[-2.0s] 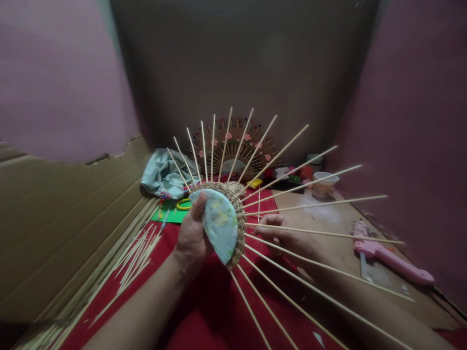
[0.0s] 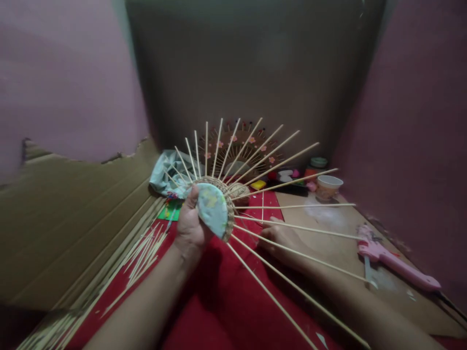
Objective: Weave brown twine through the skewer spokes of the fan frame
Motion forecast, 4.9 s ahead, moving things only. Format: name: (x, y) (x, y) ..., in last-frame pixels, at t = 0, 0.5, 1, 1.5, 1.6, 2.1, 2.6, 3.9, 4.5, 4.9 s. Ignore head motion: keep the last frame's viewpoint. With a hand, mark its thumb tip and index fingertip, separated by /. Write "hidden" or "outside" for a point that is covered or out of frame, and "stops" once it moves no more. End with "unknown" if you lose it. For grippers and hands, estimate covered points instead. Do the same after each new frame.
semicircular fan frame with skewer spokes: (215, 204) (227, 212) (233, 212) (233, 208) (230, 205) (226, 204) (226, 203) (206, 192) stops
brown twine strand: (252, 228) (250, 233) (254, 231) (259, 230) (262, 229) (268, 234) (268, 228) (281, 219) (282, 211) (279, 216)
left hand: (197, 188)/(209, 186) (212, 193)/(225, 194) (216, 197)/(226, 195) (225, 199)/(231, 198) (234, 206)/(234, 201) (238, 213)/(236, 203) (238, 211)/(238, 199) (220, 199)/(220, 186) (219, 198)/(220, 184) (218, 196)/(219, 182)
right hand: (261, 240)/(261, 244) (258, 230)/(250, 222) (256, 225)/(252, 218) (246, 241)/(244, 215) (250, 236)/(247, 210) (252, 236)/(242, 218) (250, 236)/(240, 219) (310, 192)/(316, 198) (322, 189)/(326, 192) (318, 196)/(320, 203)

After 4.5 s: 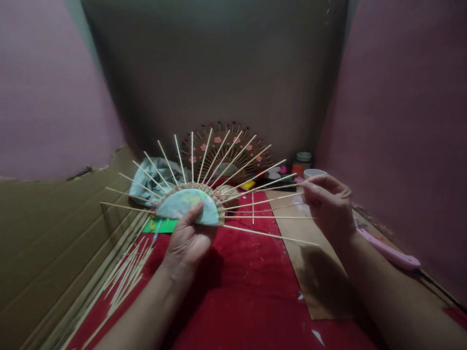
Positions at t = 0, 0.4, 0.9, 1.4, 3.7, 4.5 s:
semicircular fan frame with skewer spokes: (189, 199) (188, 199) (186, 199) (198, 204) (188, 199) (194, 201)
brown twine strand: (269, 211) (266, 216) (246, 245) (251, 254) (257, 222) (248, 259)
left hand: (204, 205)/(204, 190) (202, 203)/(202, 188) (200, 204)/(202, 188) (212, 211)/(212, 195) (199, 198)/(208, 191) (205, 201)/(209, 188)
right hand: (305, 185)/(309, 188) (302, 192)/(305, 199) (262, 242)/(264, 249) (254, 222)/(242, 217) (294, 227)/(290, 218) (268, 300)/(257, 307)

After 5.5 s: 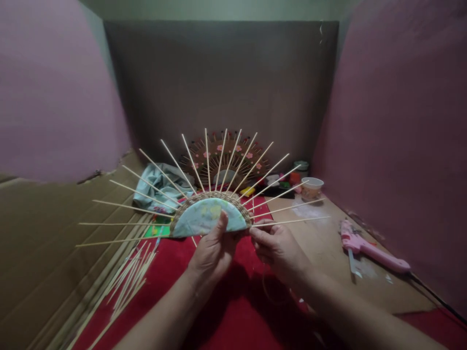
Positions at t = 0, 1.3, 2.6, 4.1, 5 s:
semicircular fan frame with skewer spokes: (210, 210) (214, 209) (211, 206) (224, 215) (222, 212)
brown twine strand: (263, 272) (260, 220) (286, 216) (267, 230) (268, 221)
left hand: (230, 209)/(243, 210) (233, 213)/(237, 217) (229, 214)/(228, 208) (241, 224)/(243, 219) (239, 222)/(240, 218)
right hand: (251, 229)/(255, 234) (266, 216)/(266, 220) (311, 195)/(317, 202) (270, 234)/(267, 229) (280, 212)/(286, 214)

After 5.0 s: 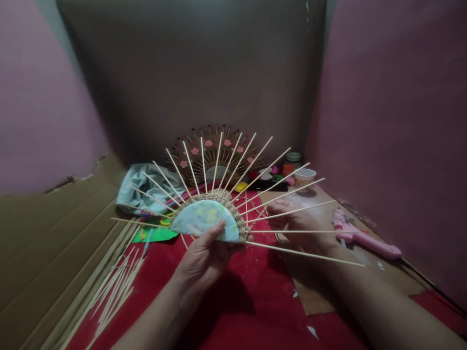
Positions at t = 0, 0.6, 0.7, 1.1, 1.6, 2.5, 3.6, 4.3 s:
semicircular fan frame with skewer spokes: (207, 213) (202, 210) (201, 210) (200, 211) (204, 212) (217, 218) (220, 221) (216, 218)
brown twine strand: (257, 219) (268, 211) (270, 211) (275, 208) (273, 212) (259, 216) (253, 221) (251, 222)
left hand: (226, 223)/(227, 218) (222, 218)/(221, 213) (222, 219)/(220, 214) (222, 219)/(218, 214) (222, 221)/(219, 216) (229, 230)/(234, 224) (233, 232)/(240, 224) (231, 231)/(239, 225)
right hand: (269, 209)/(276, 210) (295, 189)/(300, 192) (298, 186)/(306, 192) (304, 183)/(309, 187) (299, 182)/(303, 186) (268, 200)/(277, 207) (252, 226)/(251, 225) (263, 215)/(257, 213)

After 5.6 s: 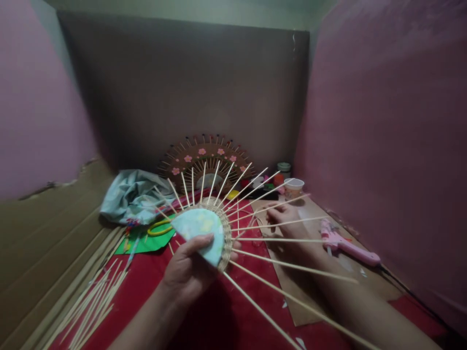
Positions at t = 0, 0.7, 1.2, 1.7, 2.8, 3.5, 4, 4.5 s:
semicircular fan frame with skewer spokes: (204, 226) (213, 233) (215, 235) (212, 238) (211, 234) (212, 235) (213, 236) (210, 242)
brown twine strand: (252, 221) (240, 228) (245, 233) (243, 237) (263, 214) (266, 215) (260, 214) (248, 219)
left hand: (215, 240)/(221, 233) (224, 247)/(239, 242) (231, 254)/(240, 233) (221, 253)/(230, 238) (221, 249)/(227, 229) (222, 249)/(227, 227) (220, 252)/(230, 237) (212, 260)/(230, 248)
right hand: (265, 210)/(266, 211) (245, 233)/(237, 226) (242, 229)/(237, 227) (241, 230)/(238, 231) (293, 198)/(296, 199) (298, 186)/(300, 191) (285, 192)/(289, 200) (265, 207)/(265, 204)

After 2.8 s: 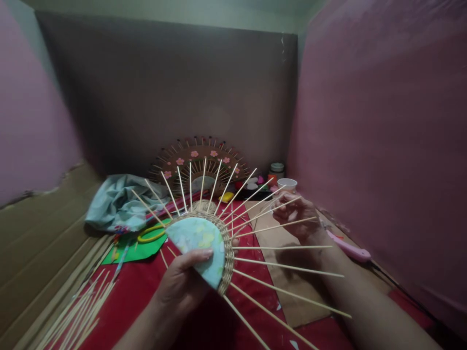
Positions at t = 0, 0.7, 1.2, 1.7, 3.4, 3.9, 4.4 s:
semicircular fan frame with skewer spokes: (202, 239) (203, 240) (204, 242) (199, 248) (212, 249) (216, 257) (209, 262)
brown twine strand: (255, 216) (258, 217) (253, 217) (241, 222) hidden hidden (240, 229)
left hand: (213, 254)/(219, 233) (214, 254)/(219, 231) (211, 257)/(222, 241) (201, 267)/(220, 254) (220, 270)/(228, 243) (214, 262)/(227, 248) (206, 267)/(220, 256)
right hand: (285, 199)/(287, 200) (289, 187)/(292, 191) (277, 193)/(281, 201) (258, 209)/(257, 206) unknown

